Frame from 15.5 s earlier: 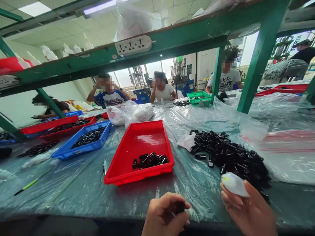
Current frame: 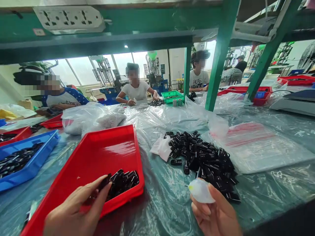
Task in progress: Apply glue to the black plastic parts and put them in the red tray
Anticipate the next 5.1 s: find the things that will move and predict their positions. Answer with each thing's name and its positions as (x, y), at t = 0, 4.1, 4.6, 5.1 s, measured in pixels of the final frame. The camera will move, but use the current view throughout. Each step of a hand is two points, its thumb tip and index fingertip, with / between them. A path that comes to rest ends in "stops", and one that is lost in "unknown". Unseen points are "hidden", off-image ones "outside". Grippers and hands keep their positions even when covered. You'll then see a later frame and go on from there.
white glue bottle with yellow-green nozzle: (202, 191) hidden hidden (209, 207)
small black plastic part: hidden outside outside (124, 210)
left hand: (108, 187)/(107, 178) outside outside (128, 213)/(129, 199)

